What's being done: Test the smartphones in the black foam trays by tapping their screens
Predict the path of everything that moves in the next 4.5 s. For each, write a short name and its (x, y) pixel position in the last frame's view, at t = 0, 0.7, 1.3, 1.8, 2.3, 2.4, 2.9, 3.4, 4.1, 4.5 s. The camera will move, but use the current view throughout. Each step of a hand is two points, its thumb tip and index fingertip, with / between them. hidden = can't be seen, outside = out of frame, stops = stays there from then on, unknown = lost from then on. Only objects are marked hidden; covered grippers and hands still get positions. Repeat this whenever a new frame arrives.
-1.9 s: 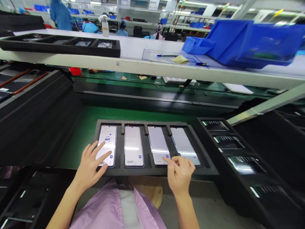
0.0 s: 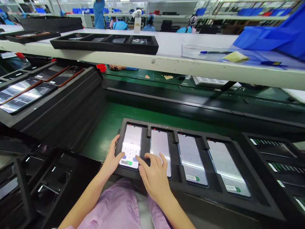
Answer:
left hand: (123, 152)/(119, 136) (123, 154)/(117, 134) (130, 157)/(130, 143) (155, 177)/(159, 163) (159, 177)/(157, 163) (159, 177)/(157, 164) (157, 172)/(157, 159) stops
right hand: (142, 165)/(135, 157) (141, 166)/(135, 162) (177, 169)/(165, 161) (179, 171)/(168, 166) (180, 170)/(168, 167) (180, 170)/(168, 166) (174, 167)/(165, 158) (172, 163)/(169, 153) (174, 168)/(163, 162) (178, 169)/(166, 168)

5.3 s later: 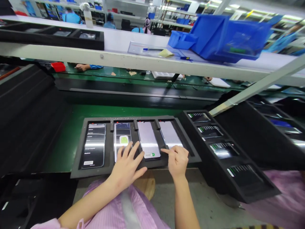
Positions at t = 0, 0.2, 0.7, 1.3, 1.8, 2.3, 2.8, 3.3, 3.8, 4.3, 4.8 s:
left hand: (144, 166)/(142, 153) (153, 165)/(149, 152) (151, 163)/(148, 152) (150, 160)/(147, 147) (150, 160)/(148, 151) (157, 162)/(155, 151) (180, 163)/(175, 149) (179, 163)/(174, 150) (179, 163)/(172, 145) (178, 163)/(174, 149) (175, 170)/(177, 155)
right hand: (170, 149)/(159, 150) (168, 150)/(157, 151) (165, 148)/(155, 148) (160, 148)/(150, 146) (167, 149)/(157, 149) (188, 147)/(175, 145) (196, 148)/(182, 147) (194, 147)/(181, 147) (188, 149)/(177, 144) (191, 151)/(181, 147) (192, 156)/(180, 150)

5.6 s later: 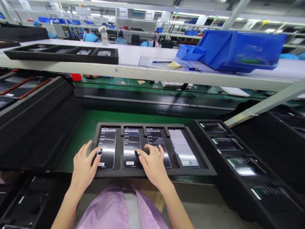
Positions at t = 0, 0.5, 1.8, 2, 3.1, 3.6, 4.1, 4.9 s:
left hand: (97, 154)/(99, 148) (98, 155)/(102, 150) (98, 153)/(103, 142) (98, 153)/(103, 142) (98, 153)/(102, 141) (99, 154)/(101, 146) (99, 153)/(103, 143) (92, 153)/(97, 146)
right hand: (143, 155)/(137, 151) (155, 156)/(149, 149) (195, 149)/(188, 144) (195, 149)/(187, 144) (199, 158)/(184, 155) (200, 154)/(186, 152) (193, 153)/(181, 150) (149, 156)/(141, 152)

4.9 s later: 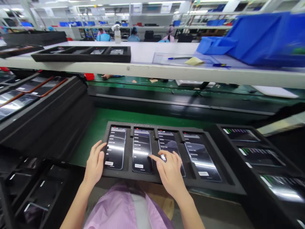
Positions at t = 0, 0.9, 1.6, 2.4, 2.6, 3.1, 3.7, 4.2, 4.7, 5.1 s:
left hand: (102, 151)/(106, 145) (109, 139)/(112, 134) (106, 136)/(106, 129) (107, 147)/(104, 138) (106, 148)/(108, 142) (109, 137)/(110, 134) (108, 138)/(111, 135) (108, 140)/(111, 134) (106, 159)/(105, 139) (105, 155)/(103, 138)
right hand: (160, 161)/(150, 156) (147, 140)/(143, 138) (197, 142)/(186, 140) (221, 168)/(204, 162) (221, 169)/(203, 163) (201, 148)/(191, 143) (155, 141)/(151, 137) (151, 147)/(146, 140) (151, 164)/(143, 160) (145, 168)/(138, 164)

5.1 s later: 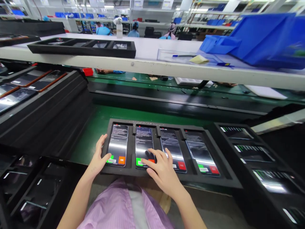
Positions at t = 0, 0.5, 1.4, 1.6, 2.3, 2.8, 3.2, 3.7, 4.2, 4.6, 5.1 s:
left hand: (108, 153)/(105, 136) (109, 149)/(106, 135) (113, 145)/(114, 137) (113, 144)/(114, 137) (113, 145)/(114, 138) (113, 145)/(114, 136) (109, 149)/(110, 134) (107, 153)/(108, 134) (107, 151)/(108, 134) (108, 148)/(109, 135) (110, 146)/(112, 138)
right hand: (150, 166)/(142, 161) (188, 171)/(171, 164) (217, 157)/(201, 151) (212, 150)/(197, 146) (171, 144)/(166, 140) (150, 142)/(147, 137) (157, 157)/(150, 150) (153, 167)/(143, 162) (180, 169)/(167, 162) (211, 173)/(199, 167) (211, 157)/(197, 150)

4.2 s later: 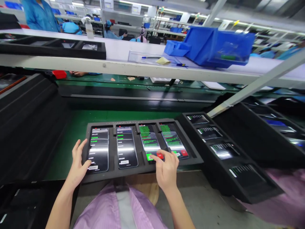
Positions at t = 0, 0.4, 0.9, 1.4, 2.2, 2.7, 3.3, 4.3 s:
left hand: (88, 158)/(87, 141) (89, 155)/(88, 141) (90, 153)/(92, 143) (89, 153)/(92, 143) (89, 155)/(94, 145) (89, 164)/(90, 142) (88, 158)/(90, 143) (87, 158)/(86, 140)
right hand: (158, 159)/(147, 156) (181, 157)/(173, 154) (180, 143)/(170, 140) (160, 143)/(153, 139) (131, 149)/(128, 143) (129, 162)/(123, 161) (157, 160)/(149, 156) (163, 155)/(156, 151)

